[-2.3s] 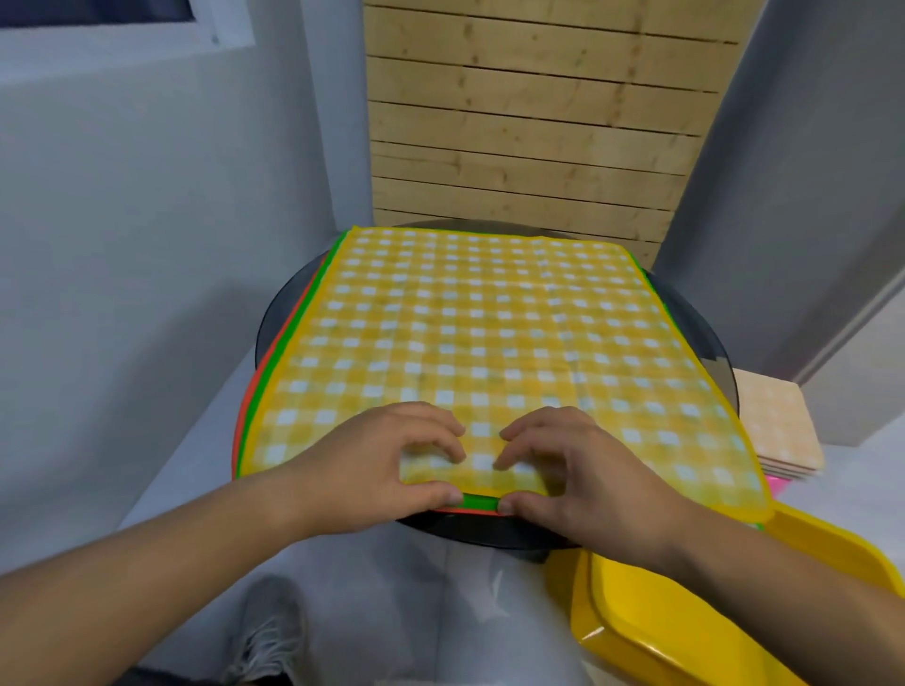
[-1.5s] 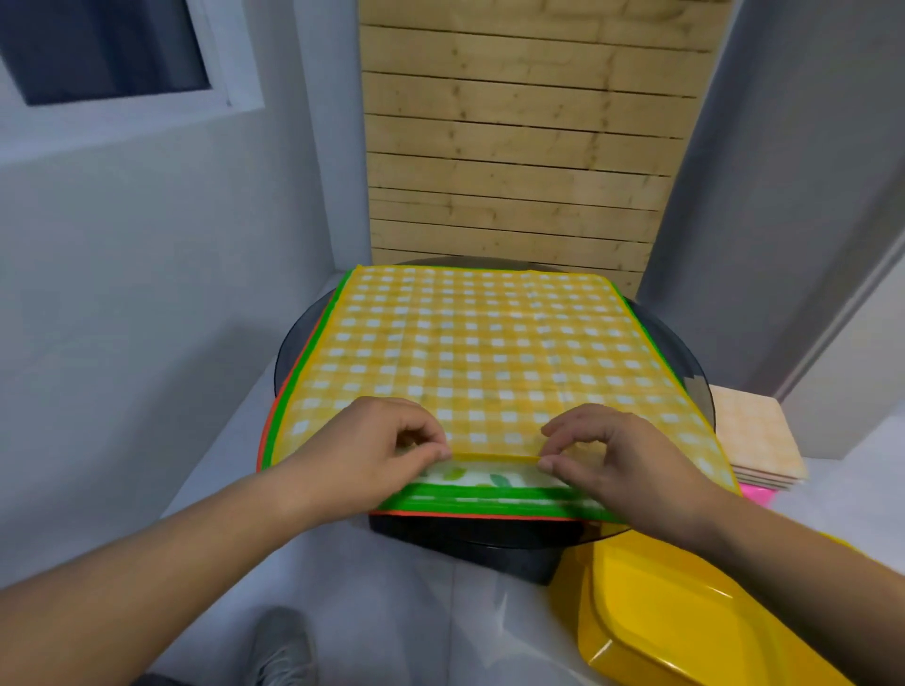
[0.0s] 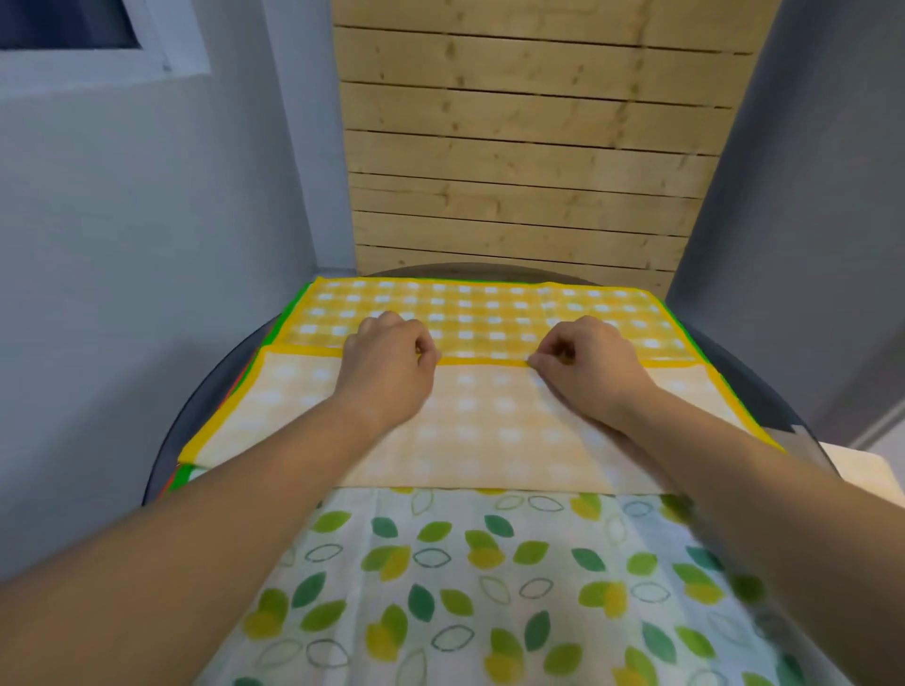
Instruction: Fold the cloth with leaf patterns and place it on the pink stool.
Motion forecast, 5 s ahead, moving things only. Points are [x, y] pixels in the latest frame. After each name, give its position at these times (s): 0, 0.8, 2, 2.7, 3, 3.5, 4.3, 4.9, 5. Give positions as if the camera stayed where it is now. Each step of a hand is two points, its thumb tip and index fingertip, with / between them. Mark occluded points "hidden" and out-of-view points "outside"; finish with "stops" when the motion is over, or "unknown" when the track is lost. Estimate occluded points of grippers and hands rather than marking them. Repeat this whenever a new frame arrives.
yellow checkered cloth: [481, 389] [495, 380] [494, 389] [484, 380] [481, 381] [481, 378] [531, 399] [499, 418] [502, 418]
left hand: [429, 347]/[431, 358] [468, 401]/[478, 385] [438, 466]/[440, 427] [477, 395]/[479, 355] [478, 389]/[481, 347] [478, 388]/[478, 341] [508, 458]/[506, 426] [495, 492]/[510, 427] [491, 489]/[510, 428]
right hand: [531, 357]/[541, 362] [487, 461]/[513, 412] [546, 492]/[565, 413] [547, 292]/[545, 283] [533, 290]/[538, 283] [534, 277]/[534, 278] [571, 377]/[575, 378] [585, 503]/[583, 506] [590, 506]/[586, 508]

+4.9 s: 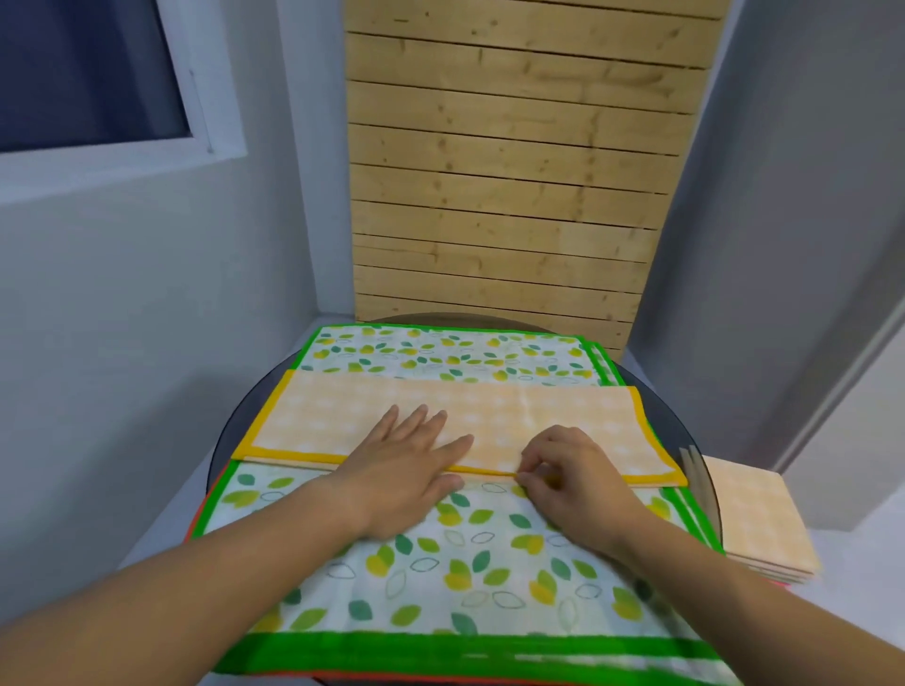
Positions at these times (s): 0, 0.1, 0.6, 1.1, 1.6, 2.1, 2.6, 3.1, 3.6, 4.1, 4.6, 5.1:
yellow checkered cloth: [464, 421] [466, 422] [463, 423] [469, 429] [459, 433] [463, 430] [464, 433] [462, 430] [445, 437] [470, 465] [472, 471] [471, 481]
left hand: [459, 472]/[473, 430] [457, 471]/[472, 431] [459, 470]/[473, 440] [451, 425]/[465, 404] [389, 397]/[355, 369] [441, 411]/[446, 381] [457, 421]/[443, 384] [434, 402]/[435, 418] [424, 397]/[405, 394] [427, 444]/[393, 438] [468, 638]/[490, 535] outside/[491, 568]
right hand: [521, 480]/[519, 482] [523, 481]/[521, 483] [496, 429]/[496, 416] [480, 421]/[484, 387] [482, 421]/[485, 388] [481, 421]/[484, 388] [563, 412]/[586, 389] [518, 433]/[525, 427] [479, 453]/[485, 464] [505, 516]/[514, 511] [512, 615]/[504, 531] outside/[517, 673]

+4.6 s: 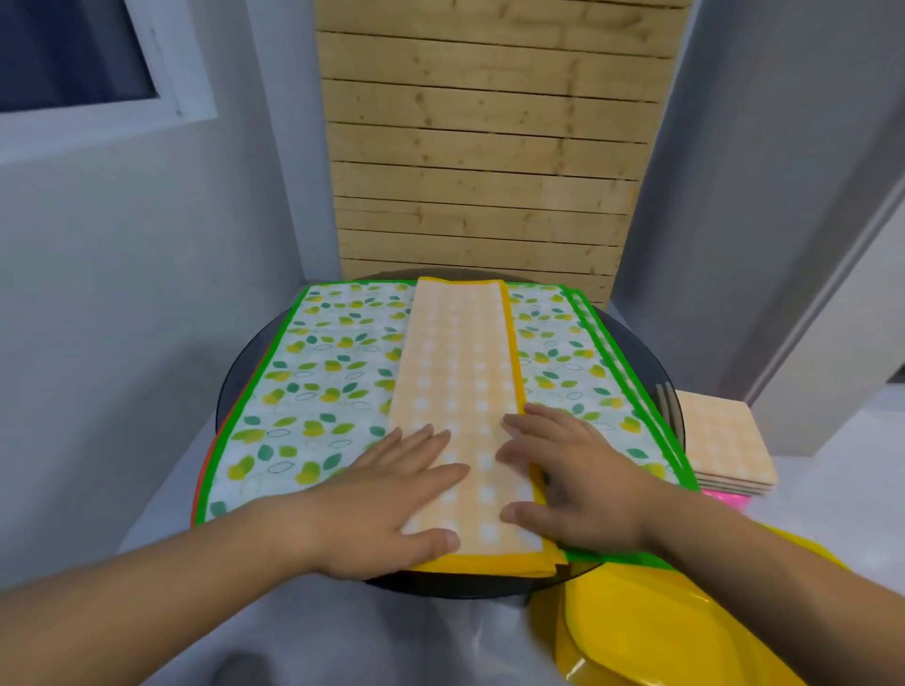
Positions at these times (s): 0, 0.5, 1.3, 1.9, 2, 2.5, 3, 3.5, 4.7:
yellow checkered cloth: [460, 396] [459, 402] [457, 410] [452, 370] [457, 363] [457, 360] [457, 384] stops
left hand: [462, 530]/[478, 451] [456, 578]/[479, 476] [451, 653]/[484, 496] [417, 435]/[430, 405] [414, 405]/[426, 397] [419, 390]/[413, 396] [426, 431]/[414, 389] [461, 444]/[436, 395] [412, 450]/[426, 403]
right hand: [499, 510]/[490, 448] [509, 602]/[504, 554] [524, 563]/[518, 550] [516, 341]/[513, 350] [515, 309]/[512, 305] [514, 391]/[513, 353] [519, 420]/[505, 416] [491, 436]/[500, 419] [520, 450]/[515, 418]

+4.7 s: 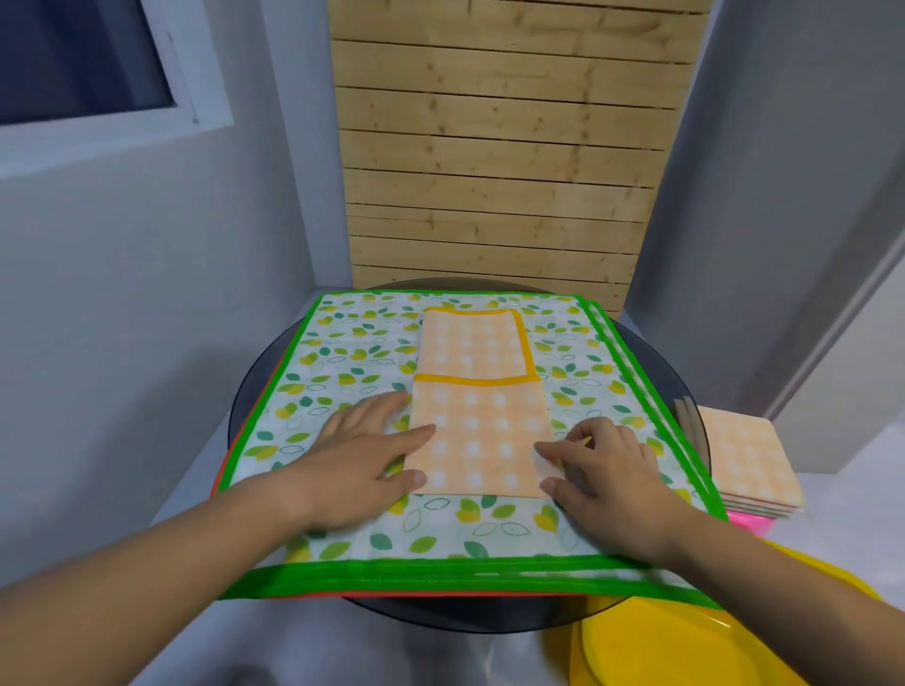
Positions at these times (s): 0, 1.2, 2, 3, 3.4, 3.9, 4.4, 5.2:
yellow checkered cloth: [478, 396] [479, 391] [490, 396] [494, 402] [498, 405] [500, 404] [506, 402] [826, 401]
left hand: [427, 470]/[440, 420] [435, 455]/[445, 419] [446, 406]/[431, 381] [489, 429]/[442, 381] [467, 426]/[435, 377] [440, 420]/[413, 386] [456, 416]/[436, 401] [745, 413]/[740, 381]
right hand: [539, 471]/[532, 437] [545, 383]/[530, 394] [531, 414]/[544, 377] [511, 430]/[538, 411] [549, 431]/[548, 408] [578, 415]/[557, 403] [570, 413]/[589, 421] outside

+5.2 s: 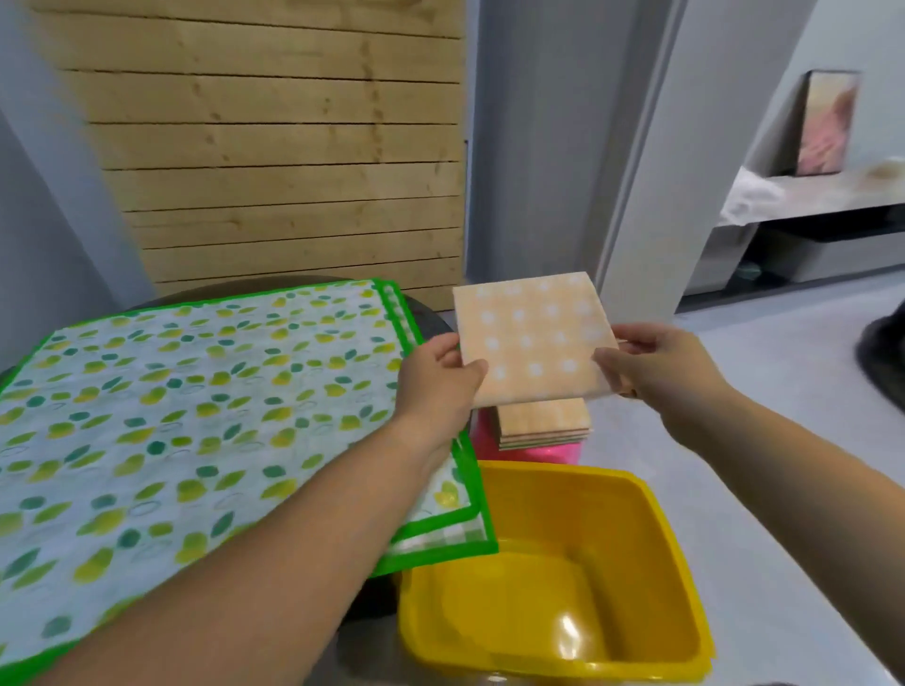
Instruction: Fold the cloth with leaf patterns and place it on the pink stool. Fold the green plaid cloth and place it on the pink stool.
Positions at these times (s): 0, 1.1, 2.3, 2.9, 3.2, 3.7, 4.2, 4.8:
yellow checkered cloth: [534, 339] [535, 383] [544, 388] [512, 405] stops
leaf-patterned cloth: [226, 417] [226, 417] [226, 417] [226, 417] [226, 417] [279, 412] stops
left hand: [480, 366]/[475, 336] [530, 404]/[494, 386] [548, 400]/[515, 395] [392, 323]/[388, 318] [227, 500]/[223, 469] [159, 643]/[189, 535] [146, 658]/[186, 558] [101, 670]/[160, 570]
right hand: [598, 352]/[600, 334] [576, 385]/[579, 376] [589, 381]/[608, 373] [451, 364]/[455, 356] [248, 528]/[254, 494] [237, 617]/[233, 563] [228, 641]/[230, 597] [204, 600]/[224, 603]

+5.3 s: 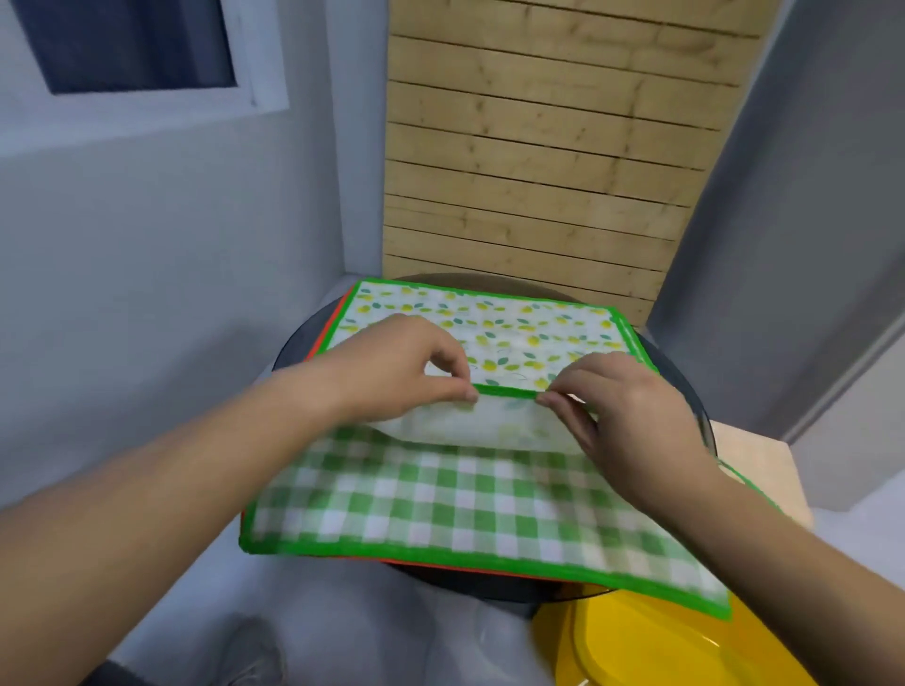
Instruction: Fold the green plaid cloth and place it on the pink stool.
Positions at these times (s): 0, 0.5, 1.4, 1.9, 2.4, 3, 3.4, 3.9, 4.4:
leaf-patterned cloth: [488, 368] [501, 368] [487, 383] [481, 390] [481, 390] [485, 388] [498, 377] [499, 388] [490, 389]
left hand: [476, 394]/[465, 394] [475, 307]/[460, 311] [465, 332]/[459, 334] [466, 332]/[460, 333] [466, 332]/[459, 331] [466, 333]/[459, 331] [464, 303]/[454, 292] [476, 334]/[476, 298] [456, 411]/[471, 379]
right hand: [541, 387]/[551, 398] [542, 309]/[554, 316] [526, 324]/[535, 333] [505, 301]/[523, 293] [500, 295]/[510, 292] [510, 289]/[520, 289] [516, 263]/[525, 268] [536, 343]/[534, 348] [526, 424]/[521, 424]

